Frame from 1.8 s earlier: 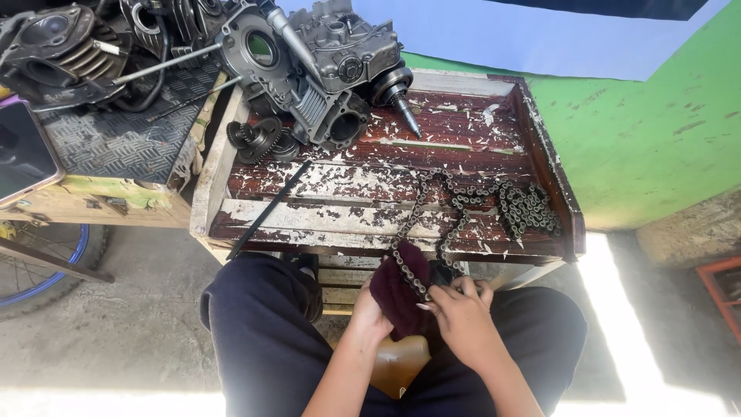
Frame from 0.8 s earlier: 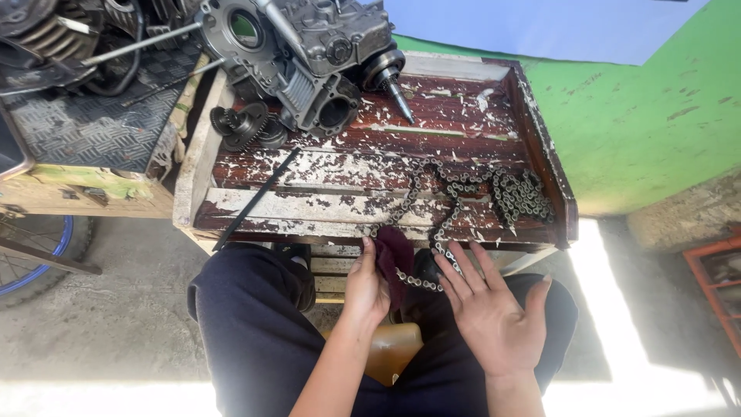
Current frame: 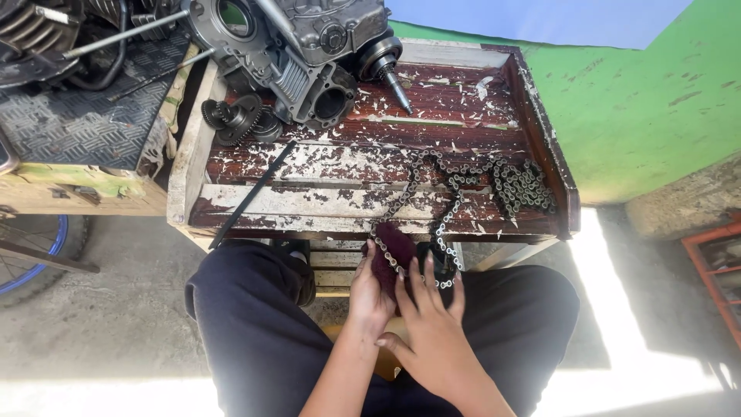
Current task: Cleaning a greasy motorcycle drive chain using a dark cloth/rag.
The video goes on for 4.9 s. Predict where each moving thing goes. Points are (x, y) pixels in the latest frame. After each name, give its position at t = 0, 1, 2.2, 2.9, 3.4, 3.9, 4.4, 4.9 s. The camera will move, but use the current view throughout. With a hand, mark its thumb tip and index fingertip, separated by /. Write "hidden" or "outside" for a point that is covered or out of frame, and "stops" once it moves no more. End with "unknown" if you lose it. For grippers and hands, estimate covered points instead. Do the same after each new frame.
metal motorcycle drive chain: (431, 162) (432, 162) (440, 178) (431, 175) (445, 176) (449, 174) (454, 177) (424, 180)
dark maroon cloth: (393, 257) (394, 284) (389, 251) (396, 259) (371, 257) (376, 252) stops
left hand: (366, 244)/(390, 243) (409, 285)/(406, 279) (369, 206)/(379, 215) (384, 239)/(391, 240) (362, 247)/(370, 242) (363, 240)/(363, 233) (361, 238)/(363, 232) (364, 232)/(365, 232)
right hand: (386, 326)/(400, 267) (418, 285)/(412, 281) (423, 286)/(426, 281) (429, 261)/(435, 250) (428, 235)/(434, 237) (483, 205)/(491, 199) (455, 215)/(488, 185) (424, 268)/(431, 232)

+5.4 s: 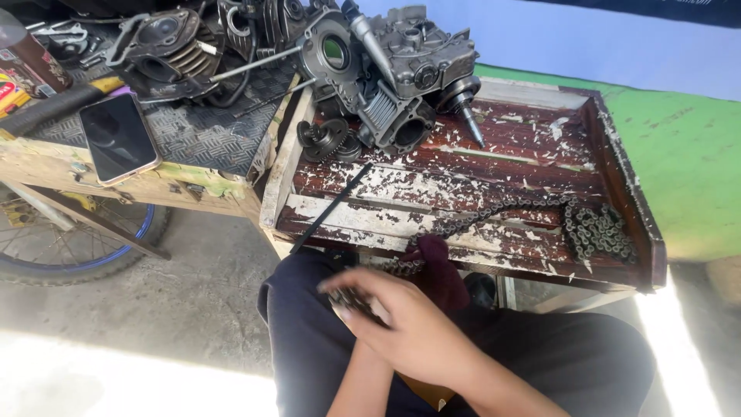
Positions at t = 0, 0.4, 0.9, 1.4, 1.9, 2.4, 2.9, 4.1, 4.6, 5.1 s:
metal motorcycle drive chain: (469, 222) (453, 219) (462, 214) (457, 228) (476, 232) stops
dark maroon cloth: (440, 273) (442, 274) (408, 291) (401, 302) (403, 284) (405, 279) (409, 285) (406, 290) (399, 291) (402, 275)
left hand: (395, 253)/(403, 251) (384, 256)/(390, 253) (397, 270)/(401, 263) (401, 286)/(402, 275) (407, 288)/(402, 273) (403, 274)/(403, 263) (396, 272)/(403, 263) (395, 274)/(402, 279) (400, 275)/(405, 268) (392, 264)/(397, 258)
right hand: (342, 306)/(323, 284) (295, 232)/(312, 203) (432, 240)/(416, 229) (442, 269)/(441, 264) (437, 281)/(438, 274) (439, 277)/(439, 272) (436, 277)/(439, 270) (425, 280)/(430, 273) (426, 268)/(430, 260) (425, 274)/(430, 267)

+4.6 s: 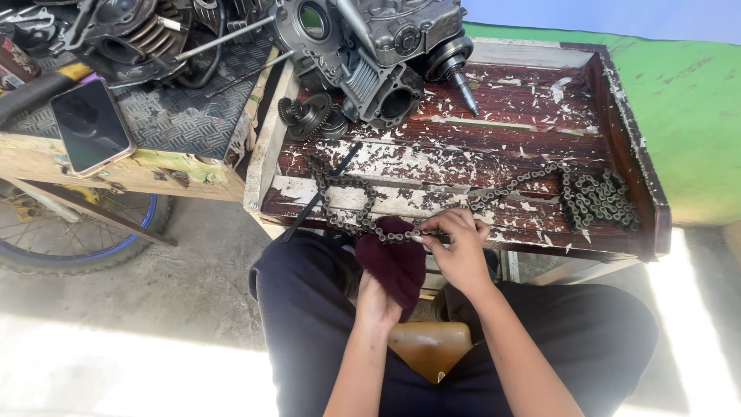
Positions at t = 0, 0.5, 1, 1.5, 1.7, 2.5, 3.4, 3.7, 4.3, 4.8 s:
metal motorcycle drive chain: (475, 205) (474, 202) (475, 207) (473, 203) (475, 204) (469, 209) (462, 219) (462, 217) (471, 207) (470, 206)
dark maroon cloth: (393, 264) (399, 247) (401, 246) (403, 251) (398, 245) (416, 272) (417, 267) (421, 270) (408, 249) (409, 264)
left hand: (393, 248)/(398, 241) (387, 237)/(393, 230) (398, 236)/(401, 233) (403, 238)/(405, 235) (393, 233)/(405, 239) (416, 257)/(420, 255) (411, 255)/(413, 253) (417, 253)/(419, 255) (399, 233)/(412, 236) (401, 242)/(406, 236)
right hand: (419, 240)/(422, 232) (417, 247)/(422, 239) (420, 246)/(425, 237) (419, 242)/(423, 233) (419, 244)/(423, 236) (421, 248)/(423, 238) (428, 295)/(438, 275) (431, 291)/(442, 300) (441, 243)/(441, 216) (431, 246)/(435, 214)

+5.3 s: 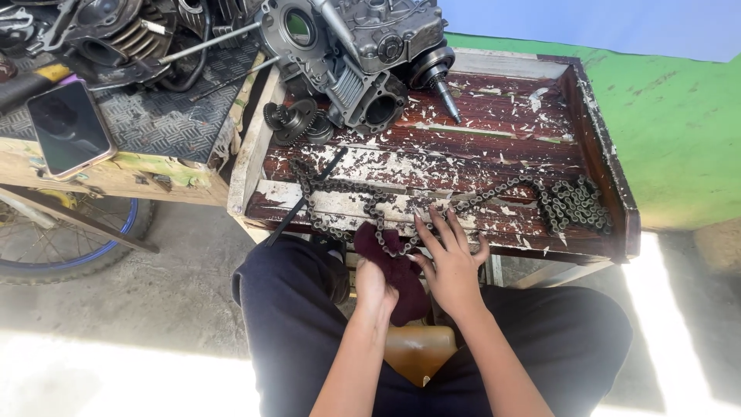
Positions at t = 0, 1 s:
metal motorcycle drive chain: (456, 208) (430, 225)
dark maroon cloth: (396, 271) (358, 283)
left hand: (375, 237)/(386, 237) (355, 244)/(351, 245)

